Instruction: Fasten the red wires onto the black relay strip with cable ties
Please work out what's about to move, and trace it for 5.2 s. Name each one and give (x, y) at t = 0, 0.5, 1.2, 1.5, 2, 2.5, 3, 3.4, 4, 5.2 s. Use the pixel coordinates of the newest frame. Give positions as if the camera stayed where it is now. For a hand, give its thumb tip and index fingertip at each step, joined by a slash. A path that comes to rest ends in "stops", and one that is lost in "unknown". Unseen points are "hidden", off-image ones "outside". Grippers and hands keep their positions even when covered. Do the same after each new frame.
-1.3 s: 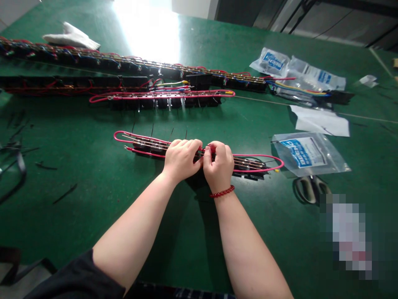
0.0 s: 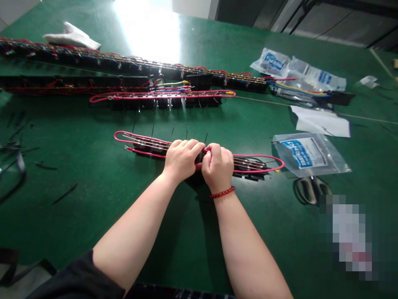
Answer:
black relay strip with looped red wire: (199, 157) (199, 158) (195, 154) (192, 152) (191, 152) (188, 153) (176, 150) (175, 151) (178, 151) (179, 152)
left hand: (201, 155)/(203, 149) (201, 157)/(203, 149) (202, 155)/(197, 146) (202, 152)/(194, 144) (205, 154)/(193, 143) (205, 157)/(202, 146) (197, 146)/(192, 140) (205, 157)/(198, 143) (200, 157)/(198, 148) (202, 155)/(199, 148)
right hand: (209, 153)/(205, 151) (210, 155)/(204, 151) (216, 155)/(209, 150) (217, 156)/(210, 150) (218, 155)/(211, 151) (219, 155)/(212, 150) (219, 154)/(213, 150) (219, 154)/(213, 150) (209, 151)/(207, 147) (213, 150)/(208, 149)

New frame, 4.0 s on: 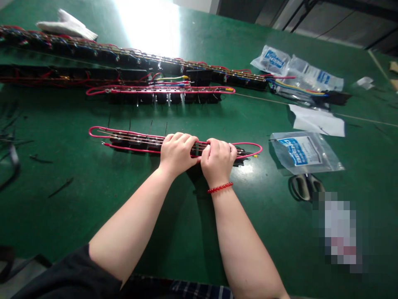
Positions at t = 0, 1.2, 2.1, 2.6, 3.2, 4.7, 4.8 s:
black cable tie: hidden hidden (208, 206) (209, 209) (221, 205) (197, 142) (197, 142)
left hand: (199, 153)/(196, 144) (200, 151)/(198, 144) (205, 153)/(197, 144) (205, 154)/(197, 144) (204, 154)/(196, 145) (198, 140)/(203, 137) (198, 140)/(203, 138)
right hand: (208, 147)/(205, 144) (211, 147)/(206, 145) (250, 200)/(248, 196) (219, 213)/(219, 211) (230, 213)/(228, 211) (205, 151)/(203, 145) (203, 152)/(202, 146)

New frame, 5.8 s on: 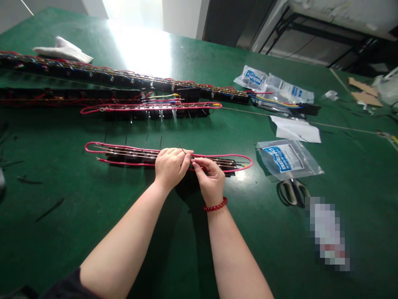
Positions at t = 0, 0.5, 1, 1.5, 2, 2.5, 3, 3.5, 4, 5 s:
black cable tie: (187, 154) (189, 154) (190, 155) (193, 157) (196, 159) (198, 160) (197, 160) (195, 164) stops
right hand: (194, 162)/(193, 158) (197, 160)/(197, 157) (197, 160)/(196, 158) (199, 160)/(199, 157) (205, 160)/(205, 158) (209, 161)/(209, 159) (206, 163)/(205, 161) (202, 165)/(199, 164) (201, 167)/(198, 165) (199, 166)/(197, 164)

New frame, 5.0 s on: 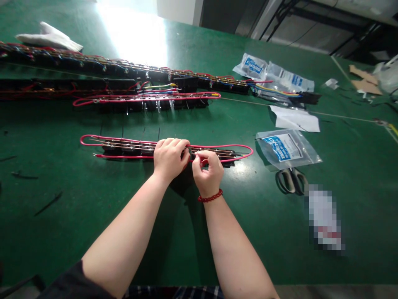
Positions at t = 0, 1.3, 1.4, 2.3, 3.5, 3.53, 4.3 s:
right hand: (198, 157)/(196, 155) (199, 154)/(198, 151) (200, 154)/(198, 151) (199, 154)/(197, 151) (193, 155)/(190, 155) stops

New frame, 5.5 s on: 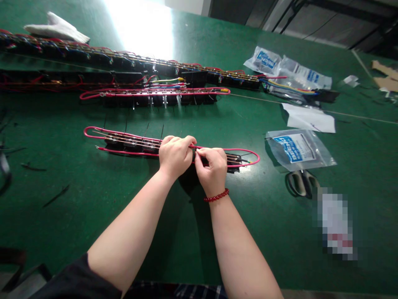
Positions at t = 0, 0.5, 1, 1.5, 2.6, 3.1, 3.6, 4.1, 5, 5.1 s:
left hand: (187, 147)/(195, 145) (189, 146)/(196, 143) (189, 146)/(196, 143) (191, 144)/(197, 136) (193, 145)/(197, 145) stops
right hand: (198, 152)/(195, 154) (198, 153)/(195, 155) (197, 154)/(195, 156) (199, 152)/(195, 152) (202, 151)/(203, 148) (202, 151)/(202, 148) (201, 151)/(200, 151) stops

